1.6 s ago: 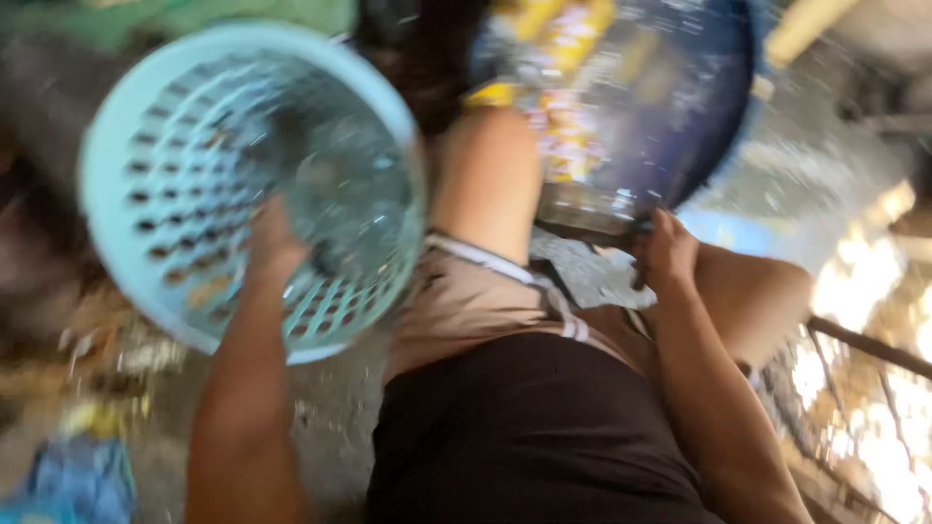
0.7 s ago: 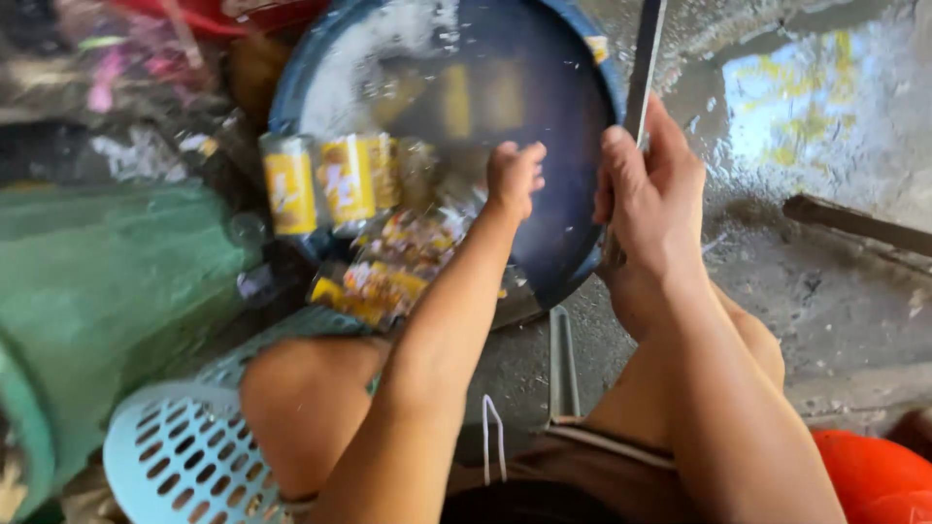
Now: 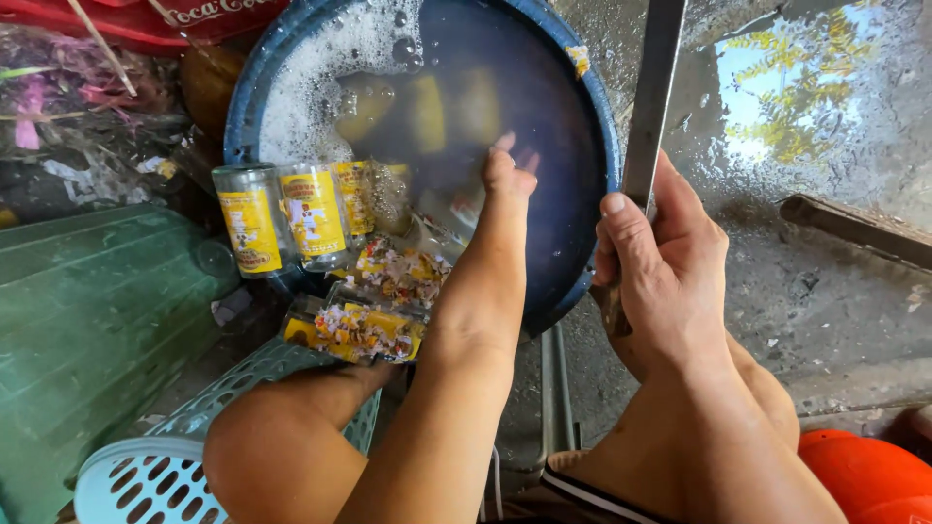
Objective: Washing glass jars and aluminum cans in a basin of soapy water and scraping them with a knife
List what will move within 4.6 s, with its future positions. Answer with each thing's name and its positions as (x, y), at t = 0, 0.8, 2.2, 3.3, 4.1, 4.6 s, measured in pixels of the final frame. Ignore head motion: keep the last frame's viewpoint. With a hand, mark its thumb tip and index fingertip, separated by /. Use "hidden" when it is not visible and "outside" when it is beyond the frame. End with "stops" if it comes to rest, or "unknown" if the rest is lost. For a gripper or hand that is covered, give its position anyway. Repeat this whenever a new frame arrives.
long kitchen knife: (645, 131) (631, 139) (498, 346) (315, 409) (355, 364) (279, 442)
glass jar with yellow and red label: (478, 105) (478, 105) (335, 288) (248, 432) (244, 416) (233, 455)
left hand: (511, 136)/(508, 131) (484, 115)/(486, 121) (347, 321)/(251, 264) (275, 483)/(202, 439) (254, 464)/(209, 431) (254, 507)/(183, 471)
right hand: (609, 191)/(597, 181) (594, 196)/(588, 182) (489, 364)/(503, 392) (329, 454)/(330, 396) (371, 390)/(399, 371) (334, 483)/(329, 444)

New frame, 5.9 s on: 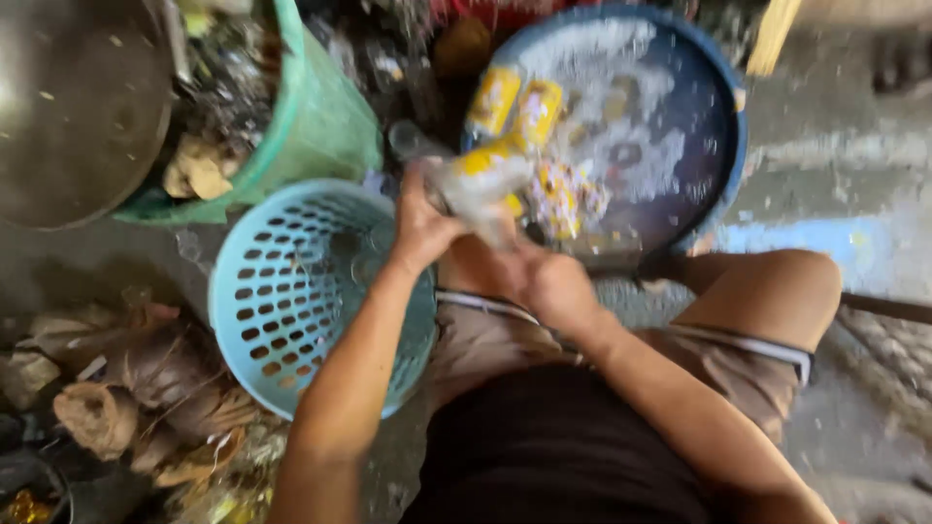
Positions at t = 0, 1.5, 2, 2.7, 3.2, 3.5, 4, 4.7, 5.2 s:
long kitchen knife: (478, 215) (569, 179) (537, 196) (485, 186) (467, 192) (526, 188) (518, 162) (526, 185) (519, 152)
left hand: (495, 214)/(456, 167) (471, 227)/(446, 174) (476, 223)/(438, 167) (471, 235)/(450, 175) (465, 232)/(451, 176) (469, 223)/(435, 171) (475, 215)/(439, 183) (458, 204)/(438, 194) (473, 223)/(438, 177)
right hand: (511, 278)/(516, 260) (570, 215)/(574, 199) (538, 225)/(546, 232) (524, 263)/(526, 250) (511, 266)/(513, 270) (531, 218)/(538, 248) (531, 223)/(532, 196) (529, 236)/(531, 216) (533, 213)/(535, 187)

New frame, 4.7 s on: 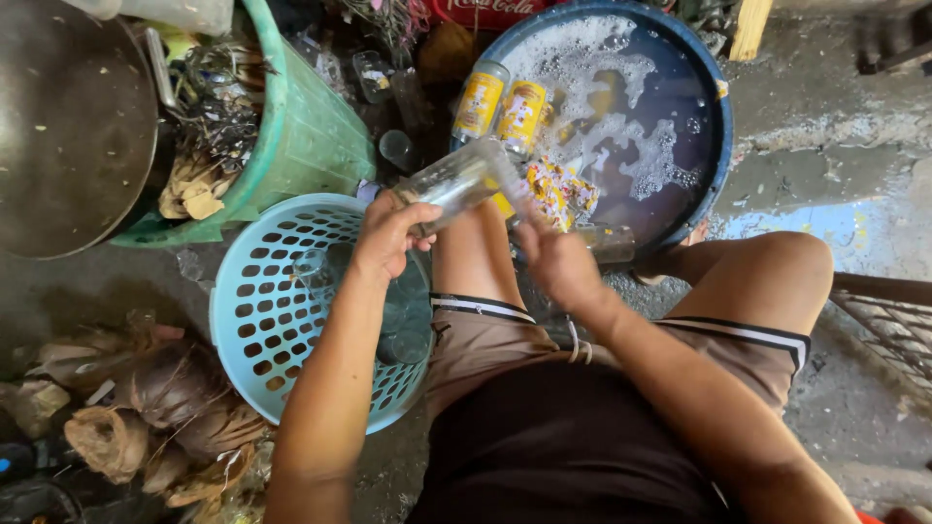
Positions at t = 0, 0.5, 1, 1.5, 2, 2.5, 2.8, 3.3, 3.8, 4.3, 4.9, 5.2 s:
long kitchen knife: (510, 186) (500, 154) (526, 181) (520, 190) (522, 178) (523, 182) (521, 170) (526, 180) (519, 182) (523, 177) (464, 211) (458, 228)
glass jar with yellow and red label: (453, 183) (464, 181) (465, 190) (448, 179) (459, 183) (457, 193) (461, 185) (458, 184) (464, 188) (470, 194) (466, 182) (467, 184)
left hand: (444, 209)/(424, 201) (460, 227)/(424, 184) (431, 190)/(409, 175) (463, 213)/(410, 172) (462, 222)/(418, 179) (453, 238)/(416, 184) (461, 223)/(414, 176) (459, 225)/(415, 180) (463, 231)/(422, 179) (465, 233)/(434, 181) (459, 231)/(423, 178) (457, 218)/(425, 178)
right hand: (516, 236)/(517, 216) (517, 213)/(519, 188) (545, 214)/(546, 253) (541, 222)/(543, 260) (530, 210)/(529, 194) (522, 201)/(520, 191) (536, 203)/(538, 231) (534, 209)/(537, 192) (509, 211)/(528, 234) (514, 232)/(514, 208) (501, 283)/(503, 270) (479, 276)/(493, 263)

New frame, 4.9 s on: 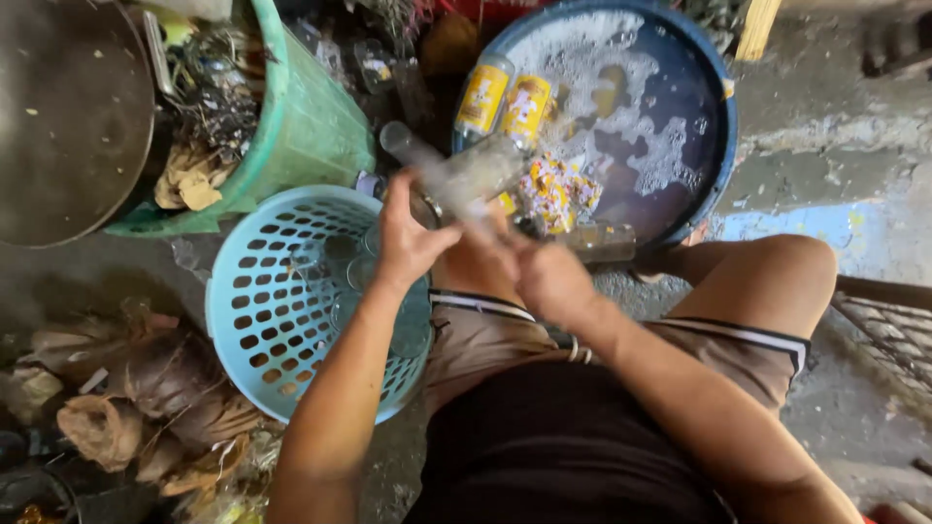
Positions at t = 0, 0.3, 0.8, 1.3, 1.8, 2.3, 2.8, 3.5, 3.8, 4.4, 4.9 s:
long kitchen knife: (466, 208) (459, 224) (508, 176) (637, 185) (627, 145) (536, 143) (490, 190) (528, 183) (504, 205) (613, 182) (623, 239)
glass jar with yellow and red label: (469, 179) (470, 181) (525, 170) (611, 129) (602, 127) (553, 136) (483, 183) (475, 184) (455, 184) (382, 199) (284, 336)
left hand: (461, 228)/(426, 173) (459, 215)/(427, 173) (512, 204)/(496, 152) (591, 147)/(603, 107) (596, 148)/(601, 100) (534, 173)/(519, 111) (477, 219)/(453, 160) (451, 201)/(437, 203) (425, 177)/(432, 202) (343, 223)/(359, 229) (286, 334)/(265, 351)
right hand: (502, 281)/(504, 268) (480, 274)/(494, 261) (523, 221)/(545, 244) (626, 201)/(616, 217) (626, 177)/(612, 182) (558, 209)/(552, 179) (525, 263)/(517, 226) (536, 234)/(536, 202) (520, 253)/(524, 229) (606, 190)/(601, 185) (624, 248)/(623, 263)

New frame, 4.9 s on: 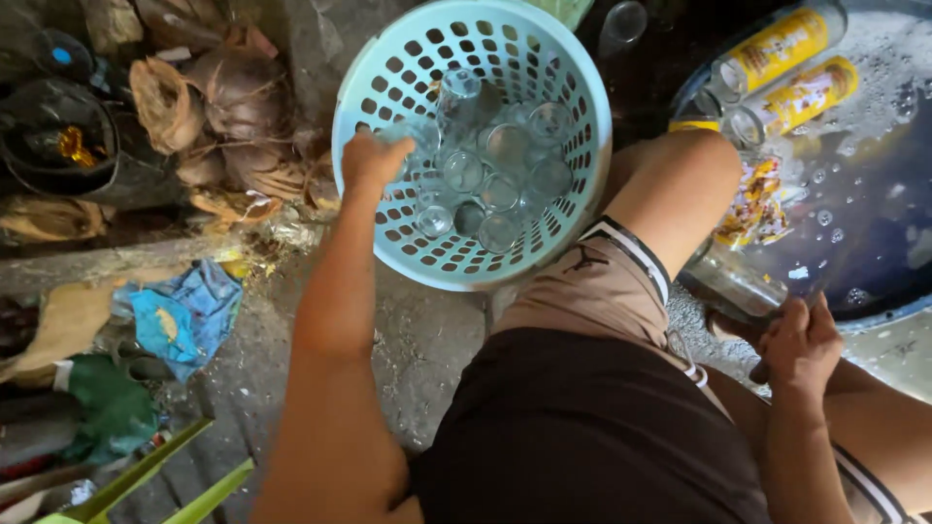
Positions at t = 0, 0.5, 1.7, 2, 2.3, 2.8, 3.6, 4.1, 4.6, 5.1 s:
long kitchen knife: (808, 298) (819, 291) (912, 247) outside outside outside outside outside outside outside
glass jar with yellow and red label: (406, 143) (431, 158) hidden hidden hidden hidden hidden hidden hidden hidden
glass jar with torn yellow label: (795, 99) (795, 99) (795, 99) (795, 99) (795, 99) (795, 99) (853, 85) (844, 94) (877, 111) outside
left hand: (413, 142)/(378, 143) (432, 179)/(415, 182) (868, 152)/(874, 113) (824, 179)/(826, 176) (804, 186)/(807, 180) (791, 212)/(802, 211) (864, 130)/(888, 98) (825, 121)/(851, 83) (840, 144)/(860, 101) outside
right hand: (800, 307)/(786, 318) (794, 320)/(777, 324) (887, 258)/(884, 272) outside outside outside outside outside outside outside

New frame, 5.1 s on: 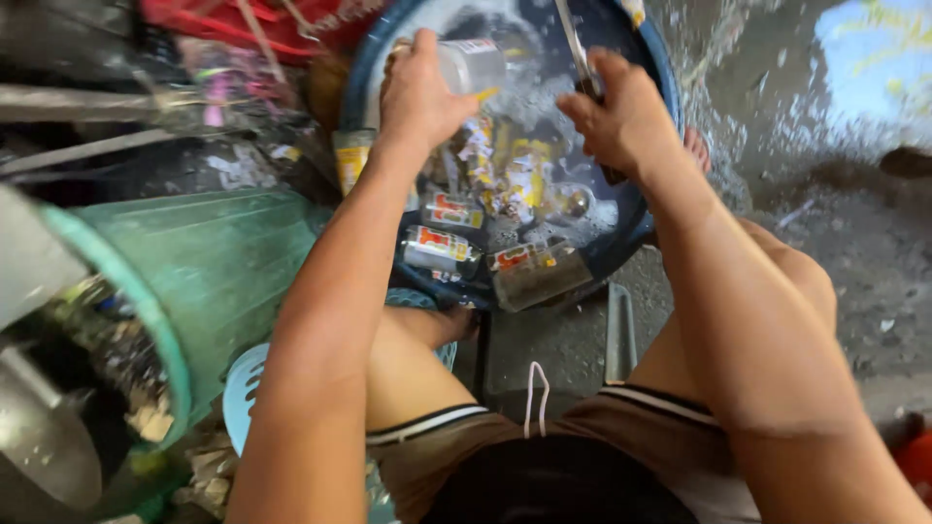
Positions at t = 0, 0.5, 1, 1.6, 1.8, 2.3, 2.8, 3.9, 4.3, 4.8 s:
long kitchen knife: (580, 65) (519, 236) (440, 284) (401, 332) (399, 312) (398, 289) (397, 318) (379, 335) (420, 292) (417, 301)
glass jar with torn yellow label: (463, 70) (393, 224) (355, 321) (351, 366) (340, 361) (340, 368) (341, 362) (338, 374) (334, 383) (352, 374)
left hand: (495, 97)/(435, 51) (405, 207)/(350, 169) (379, 327)/(322, 269) (382, 375)/(327, 340) (366, 371)/(316, 346) (367, 381)/(306, 348) (374, 377)/(316, 343) (367, 397)/(312, 358) (358, 396)/(303, 371) (371, 386)/(322, 367)
right hand: (561, 95)/(585, 56) (519, 257)/(522, 262) (462, 316)/(466, 316) (411, 365)/(405, 323) (435, 352)/(420, 329) (426, 346)/(437, 313) (407, 366)/(404, 330) (440, 384)/(435, 346) (429, 333)/(426, 296) (427, 335)/(426, 296)

